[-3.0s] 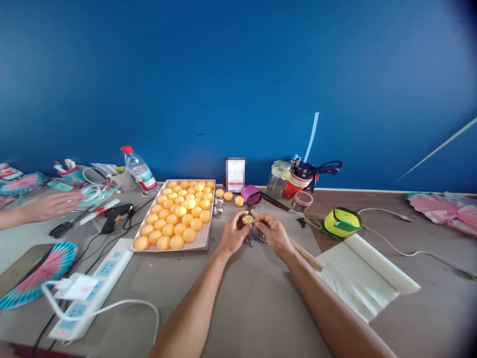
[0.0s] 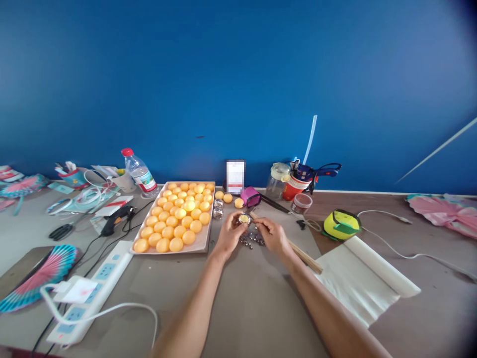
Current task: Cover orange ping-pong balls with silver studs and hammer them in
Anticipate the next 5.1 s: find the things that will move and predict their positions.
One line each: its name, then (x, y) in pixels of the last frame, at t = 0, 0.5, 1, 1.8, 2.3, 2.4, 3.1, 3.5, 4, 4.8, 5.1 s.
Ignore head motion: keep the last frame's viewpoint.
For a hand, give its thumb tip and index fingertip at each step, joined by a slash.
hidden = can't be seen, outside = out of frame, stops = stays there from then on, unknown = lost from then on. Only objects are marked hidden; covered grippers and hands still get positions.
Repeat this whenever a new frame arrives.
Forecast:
left hand: (248, 223)/(243, 214) (250, 225)/(245, 214) (252, 230)/(248, 217) (254, 232)/(250, 219) (252, 228)/(247, 216) (247, 223)/(243, 213) (246, 223)/(240, 212) (247, 224)/(242, 212) (253, 228)/(247, 213) (253, 230)/(248, 214) (245, 222)/(241, 211)
right hand: (259, 225)/(252, 223) (257, 224)/(255, 223) (255, 228)/(253, 228) (257, 230)/(256, 229) (257, 226)/(257, 228) (258, 226)/(256, 227) (253, 231)/(250, 233) (256, 225)/(253, 222) (255, 226)/(253, 228) stops

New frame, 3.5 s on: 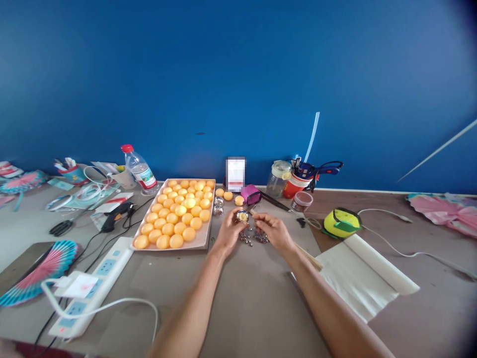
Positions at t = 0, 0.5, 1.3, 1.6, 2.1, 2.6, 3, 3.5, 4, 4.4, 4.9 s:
right hand: (257, 223)/(253, 219) (255, 224)/(253, 225) (255, 224)/(254, 223) (258, 221)/(256, 224) (250, 230)/(248, 232) (263, 234)/(260, 235) (261, 229)/(255, 228) (262, 219)/(258, 216) (263, 217)/(259, 217) (255, 223)/(255, 224) (255, 224)/(253, 225)

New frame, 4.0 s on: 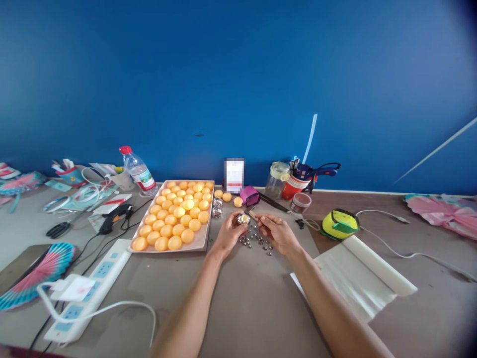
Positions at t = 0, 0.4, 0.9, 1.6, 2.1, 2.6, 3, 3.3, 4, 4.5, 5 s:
orange ping-pong ball with silver studs: (244, 219) (245, 220) (246, 222) (235, 215) (238, 216) (239, 217) (244, 218) (250, 222) (231, 212) (237, 215) (244, 218)
left hand: (247, 225)/(244, 214) (250, 226)/(246, 214) (251, 228)/(248, 215) (239, 217)/(235, 208) (242, 219)/(239, 210) (242, 220)/(240, 210) (248, 224)/(244, 210) (254, 230)/(249, 213) (235, 215)/(230, 207) (241, 218)/(238, 210) (248, 223)/(244, 212)
right hand: (261, 219)/(258, 219) (254, 225)/(253, 225) (254, 226)/(252, 227) (257, 229)/(251, 223) (252, 230)/(251, 233) (253, 232)/(251, 235) (253, 223)/(252, 213) (251, 223)/(249, 214) (254, 233)/(250, 232) (260, 228)/(258, 230) (257, 222)/(256, 219)

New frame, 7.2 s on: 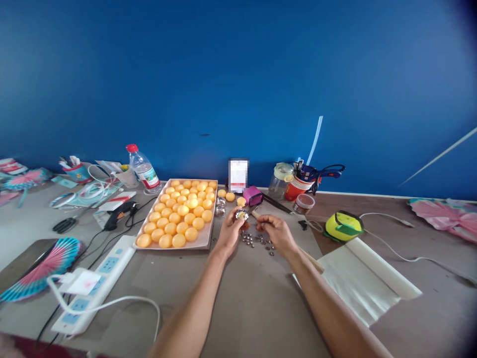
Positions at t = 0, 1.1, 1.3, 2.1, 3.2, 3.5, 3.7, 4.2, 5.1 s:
orange ping-pong ball with silver studs: (242, 216) (250, 220) (250, 220) (246, 217) (246, 219) (249, 220) (250, 220) (251, 222) (241, 214)
left hand: (244, 218)/(241, 207) (255, 227)/(251, 215) (255, 226)/(251, 215) (250, 220)/(247, 212) (250, 221)/(247, 210) (255, 224)/(251, 212) (255, 225)/(252, 213) (256, 229)/(254, 215) (245, 217)/(240, 209)

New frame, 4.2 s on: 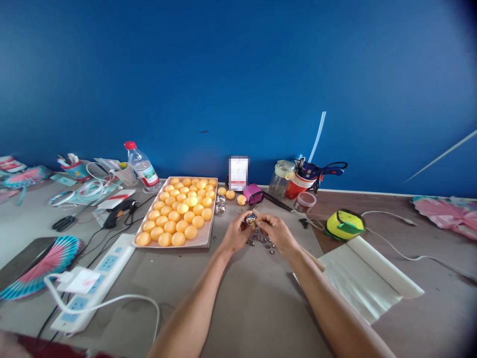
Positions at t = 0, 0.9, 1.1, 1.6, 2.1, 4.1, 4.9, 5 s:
orange ping-pong ball with silver studs: (251, 220) (241, 212) (243, 214) (245, 214) (245, 214) (240, 213) (246, 216) (247, 217)
left hand: (256, 227)/(254, 213) (245, 215)/(240, 207) (246, 216)/(243, 208) (247, 216)/(244, 207) (247, 217)/(244, 207) (242, 214)/(239, 204) (247, 217)/(245, 209) (248, 218)/(247, 210)
right hand: (257, 222)/(257, 223) (258, 228)/(252, 225) (252, 233)/(249, 235) (258, 230)/(257, 233) (262, 222)/(260, 224) (251, 239)/(245, 237) (259, 217)/(261, 222) (259, 219)/(257, 219)

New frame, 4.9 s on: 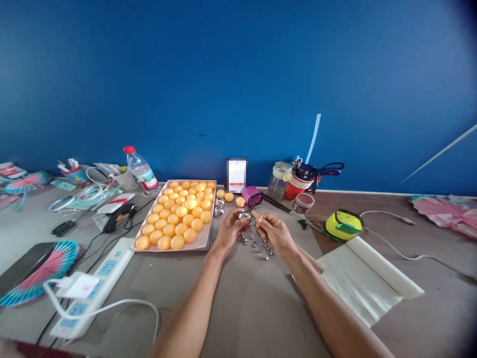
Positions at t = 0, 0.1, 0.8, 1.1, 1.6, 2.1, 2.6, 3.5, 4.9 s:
left hand: (246, 219)/(244, 211) (247, 220)/(245, 212) (252, 225)/(249, 215) (254, 226)/(250, 216) (241, 215)/(239, 208) (241, 215)/(239, 208) (243, 217)/(241, 209) (253, 224)/(250, 214) (251, 223)/(250, 213)
right hand: (258, 219)/(259, 223) (257, 221)/(256, 221) (255, 223)/(256, 224) (255, 223)/(258, 225) (249, 235)/(245, 231) (247, 238)/(244, 239) (258, 221)/(252, 220) (254, 224)/(253, 224) (262, 220)/(256, 215)

